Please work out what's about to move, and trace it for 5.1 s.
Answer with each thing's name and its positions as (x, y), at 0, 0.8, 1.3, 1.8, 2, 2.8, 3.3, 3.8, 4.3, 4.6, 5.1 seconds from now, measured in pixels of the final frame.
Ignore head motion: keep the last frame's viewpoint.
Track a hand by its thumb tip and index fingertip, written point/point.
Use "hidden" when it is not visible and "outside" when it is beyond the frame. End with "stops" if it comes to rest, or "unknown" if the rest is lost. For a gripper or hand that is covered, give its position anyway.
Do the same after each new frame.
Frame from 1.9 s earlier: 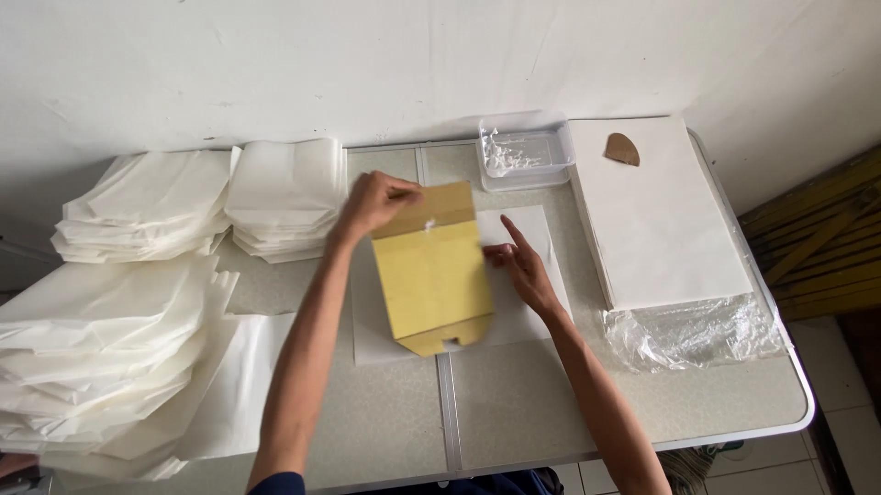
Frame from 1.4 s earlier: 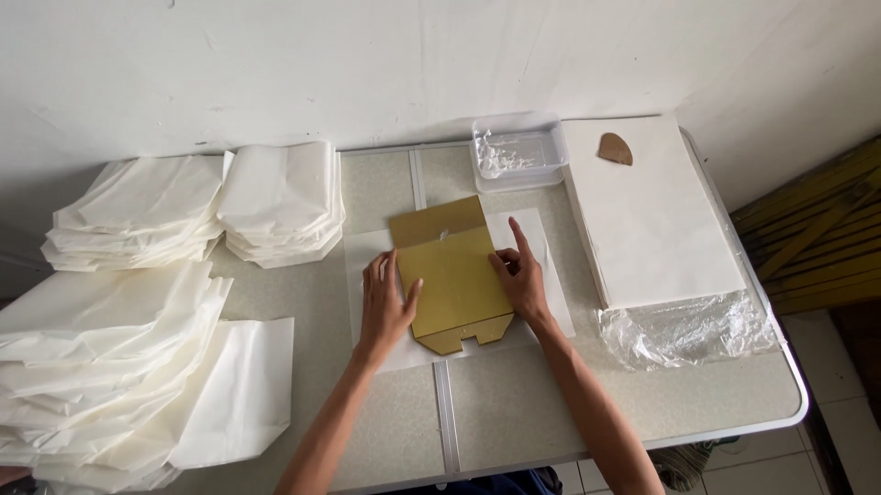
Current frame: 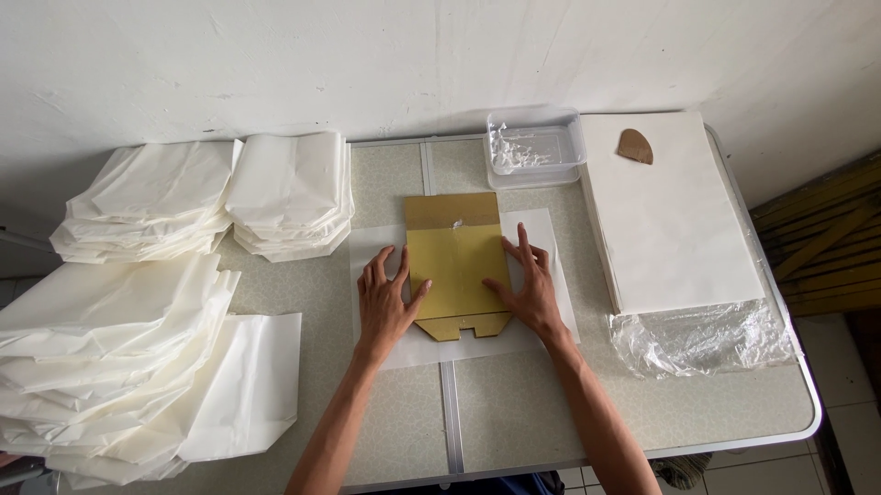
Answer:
left hand: (429, 282)/(407, 252) (424, 277)/(402, 246) (424, 276)/(402, 245) (424, 275)/(401, 245) (423, 275)/(400, 245) (423, 277)/(401, 245) (422, 278)/(400, 248) (423, 276)/(422, 250) (482, 300)/(477, 263) stops
right hand: (485, 283)/(522, 224) (481, 278)/(506, 229) (481, 276)/(504, 228) (480, 271)/(505, 226) (480, 271)/(503, 226) (478, 276)/(507, 226) (478, 274)/(505, 228) (478, 274)/(502, 228) (476, 276)/(504, 230) (493, 236)/(505, 199) (540, 233)/(560, 210)

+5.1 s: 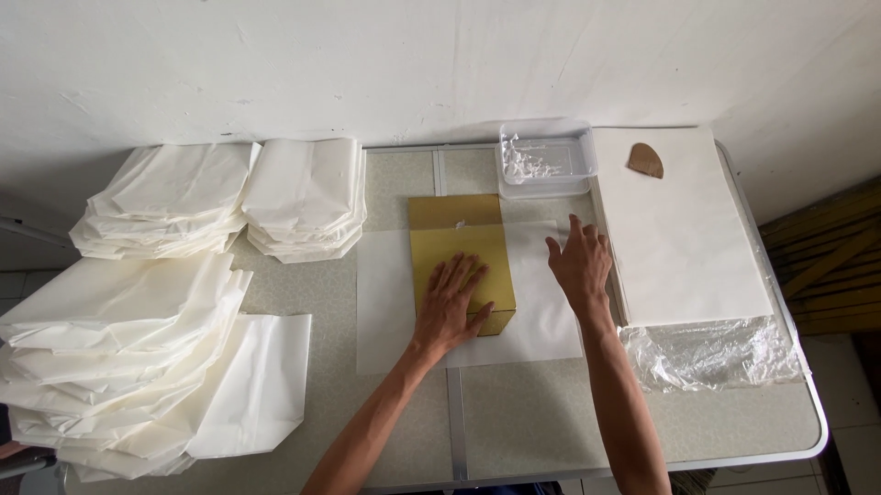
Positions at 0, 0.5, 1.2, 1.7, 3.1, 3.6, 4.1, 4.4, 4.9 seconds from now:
left hand: (490, 303)/(488, 270) (475, 295)/(488, 269) (462, 294)/(459, 244) (462, 285)/(467, 256) (499, 267)/(499, 236) (496, 260)/(498, 239) (484, 239)/(486, 233) (473, 292)/(466, 270) (468, 300)/(463, 272)
right hand: (551, 241)/(572, 219) (533, 264)/(563, 213) (470, 260)/(489, 222) (476, 270)/(486, 228) (504, 299)/(537, 234) (503, 363)/(538, 275) (500, 367)/(532, 276) (504, 364)/(527, 275) (506, 196)/(527, 164)

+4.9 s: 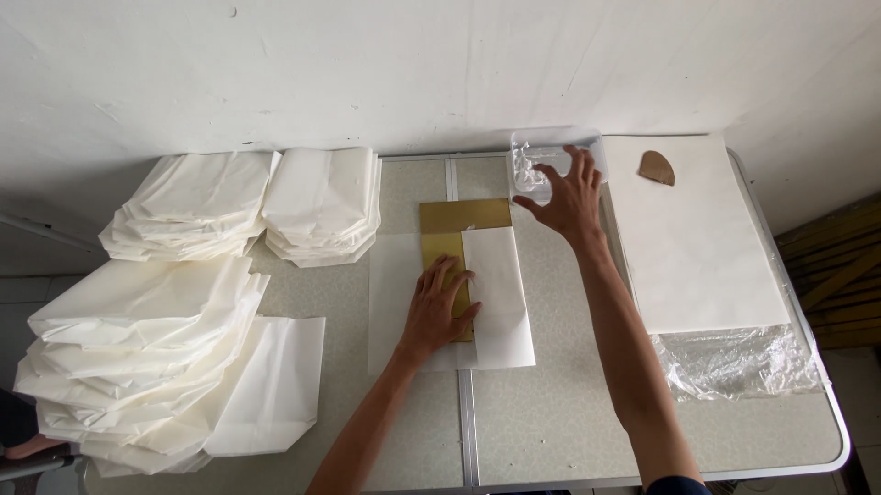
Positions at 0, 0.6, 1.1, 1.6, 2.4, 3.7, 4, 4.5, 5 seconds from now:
right hand: (516, 201)/(537, 169) (518, 193)/(535, 156) (500, 282)/(474, 258) (496, 272)/(468, 244) (493, 274)/(466, 249) (500, 298)/(476, 265) (497, 290)/(469, 259) (512, 245)/(489, 201) (519, 195)/(534, 168)

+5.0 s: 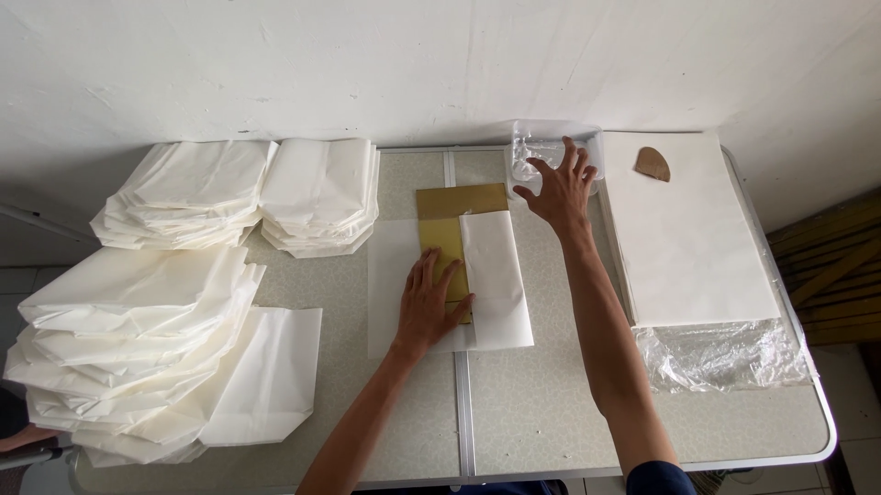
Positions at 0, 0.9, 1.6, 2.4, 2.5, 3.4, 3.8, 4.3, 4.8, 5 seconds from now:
right hand: (516, 190)/(531, 163) (493, 272)/(471, 260) (497, 278)/(472, 252) (490, 281)/(465, 271) (495, 281)/(467, 266) (489, 252)/(465, 231) (499, 243)/(476, 197) (488, 294)/(470, 265) (503, 275)/(477, 226) (515, 218)/(509, 187)

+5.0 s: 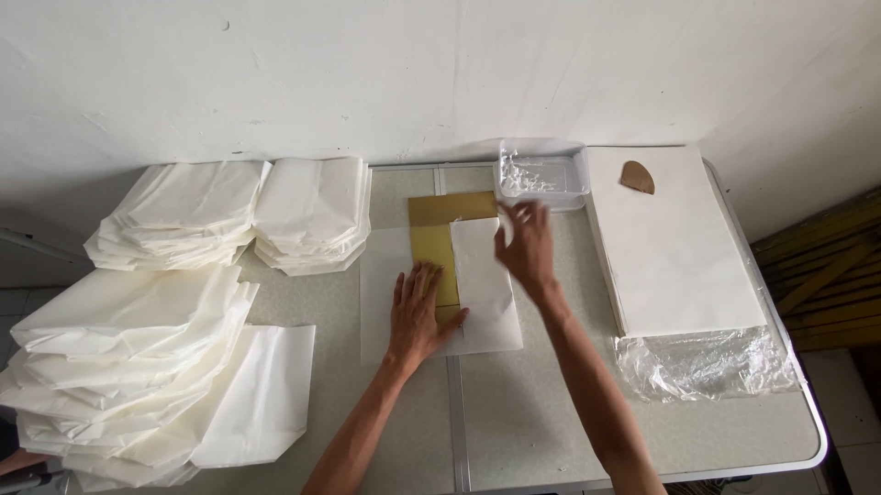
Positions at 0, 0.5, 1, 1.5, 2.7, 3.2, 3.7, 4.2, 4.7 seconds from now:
left hand: (468, 312)/(444, 270) (465, 306)/(444, 267) (468, 307)/(444, 266) (467, 306)/(444, 266) (448, 296)/(444, 267) stops
right hand: (504, 231)/(497, 202) (507, 206)/(518, 182) (515, 203)/(514, 187) (484, 291)/(461, 282) (493, 285)/(462, 277) (495, 286)/(465, 272) (498, 293)/(464, 308) (495, 297)/(464, 296) (502, 295)/(465, 286)

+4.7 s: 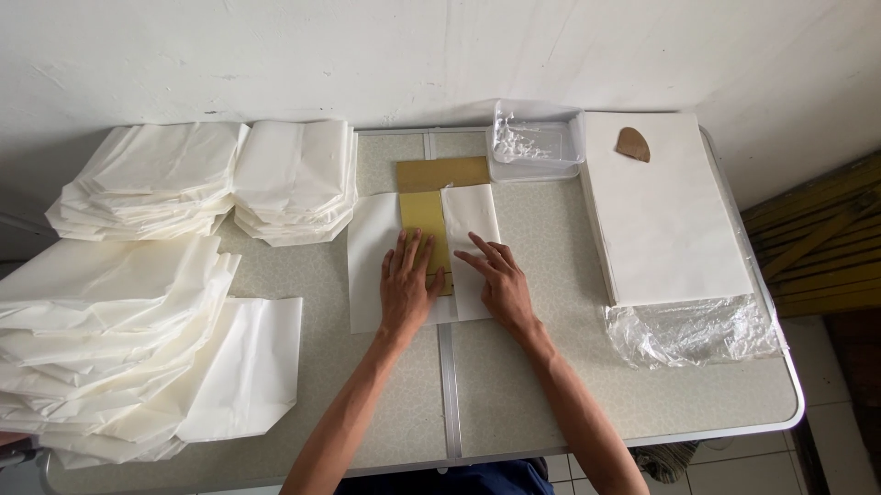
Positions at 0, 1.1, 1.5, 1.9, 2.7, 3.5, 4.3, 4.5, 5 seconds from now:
right hand: (494, 267)/(456, 259) (481, 270)/(453, 265) (482, 290)/(464, 300) (484, 265)/(455, 235) (480, 328)/(459, 302) (464, 217)/(445, 192) (472, 226)/(463, 190) (477, 254)/(461, 226) (476, 311)/(455, 285)

